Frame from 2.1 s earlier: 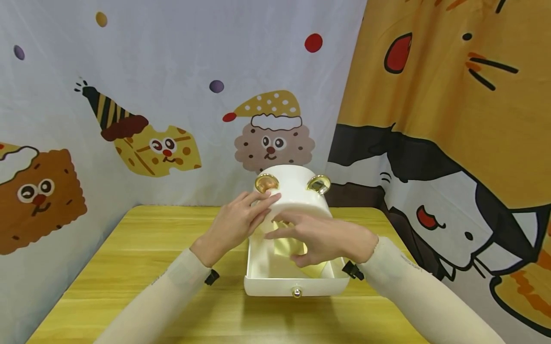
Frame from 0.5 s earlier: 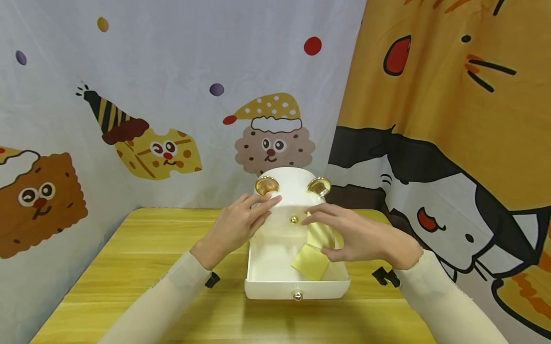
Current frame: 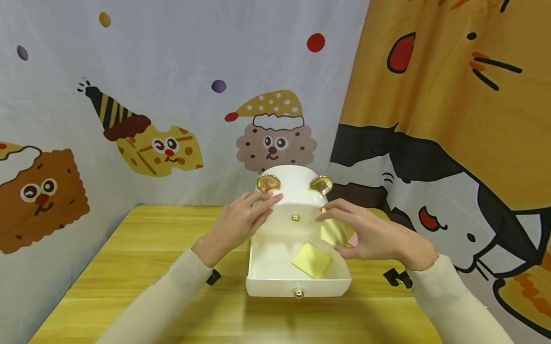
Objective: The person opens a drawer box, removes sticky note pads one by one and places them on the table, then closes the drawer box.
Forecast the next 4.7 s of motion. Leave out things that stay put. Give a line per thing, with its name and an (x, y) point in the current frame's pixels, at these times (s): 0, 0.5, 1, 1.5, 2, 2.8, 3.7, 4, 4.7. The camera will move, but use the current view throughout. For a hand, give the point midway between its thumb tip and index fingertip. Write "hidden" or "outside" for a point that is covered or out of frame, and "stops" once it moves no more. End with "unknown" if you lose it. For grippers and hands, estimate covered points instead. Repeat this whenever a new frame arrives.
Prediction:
yellow sticky note pad: (335, 232) (344, 229) (352, 228) (355, 230) (353, 234) (352, 245) (351, 253) stops
right hand: (330, 236) (340, 233) (346, 233) (349, 234) (348, 238) (350, 248) (347, 259) stops

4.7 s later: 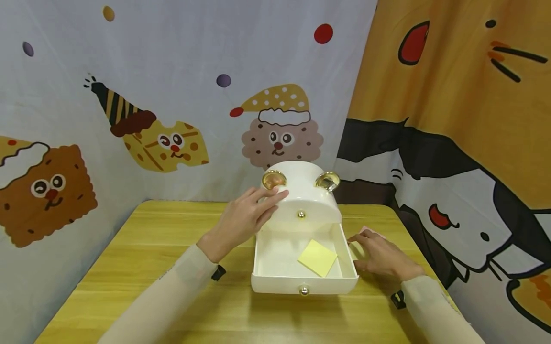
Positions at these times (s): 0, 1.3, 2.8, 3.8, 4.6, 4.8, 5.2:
right hand: (352, 254) (354, 244) (351, 227) (341, 228) (325, 235) (320, 238) (313, 242)

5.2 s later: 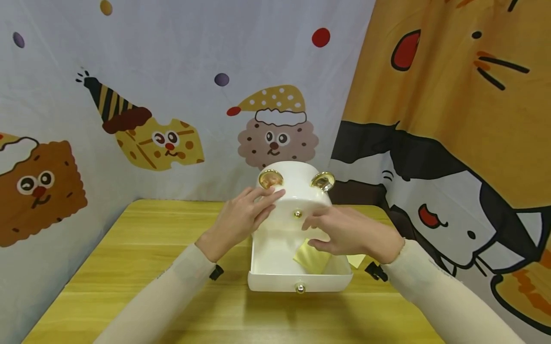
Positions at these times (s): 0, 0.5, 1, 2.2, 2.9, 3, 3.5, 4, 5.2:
yellow sticky note pad: (313, 256) (313, 256) (313, 256) (313, 256) (313, 256) (313, 256) (305, 257) (300, 255) (299, 246)
right hand: (310, 240) (304, 246) (301, 250) (303, 258) (299, 256) (298, 256) (298, 264) (296, 262) (293, 253)

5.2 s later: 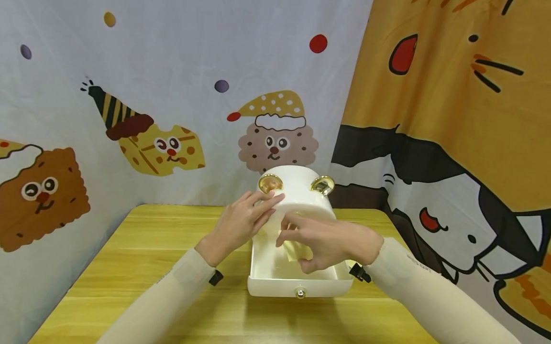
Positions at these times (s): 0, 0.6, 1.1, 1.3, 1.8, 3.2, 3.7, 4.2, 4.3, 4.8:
yellow sticky note pad: (298, 249) (301, 246) (306, 244) (307, 243) (311, 242) (321, 239) (325, 238) (330, 238) (331, 238) (337, 238)
right hand: (292, 256) (293, 252) (298, 249) (300, 248) (305, 248) (314, 244) (318, 243) (325, 243) (325, 243) (331, 242)

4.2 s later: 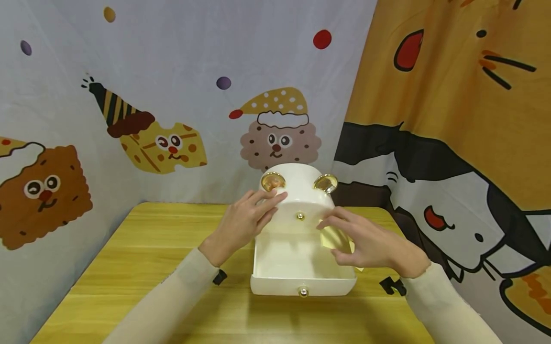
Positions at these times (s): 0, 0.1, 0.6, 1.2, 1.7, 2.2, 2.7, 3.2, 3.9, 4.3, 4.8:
yellow sticky note pad: (334, 237) (335, 237) (341, 237) (348, 236) (353, 235) (359, 235) (365, 235) (370, 235) (376, 238) (379, 240) (383, 244)
right hand: (328, 243) (329, 242) (335, 241) (342, 240) (348, 239) (355, 236) (360, 237) (364, 237) (370, 239) (374, 241) (376, 245)

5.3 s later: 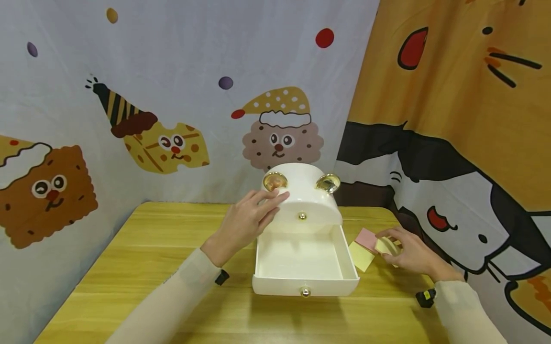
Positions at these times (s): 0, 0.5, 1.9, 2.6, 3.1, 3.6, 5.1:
yellow sticky note pad: (387, 247) (389, 249) (391, 253) (392, 254) (394, 254) (398, 257) (398, 257)
right hand: (381, 248) (384, 252) (387, 256) (387, 256) (387, 254) (383, 248) (333, 270)

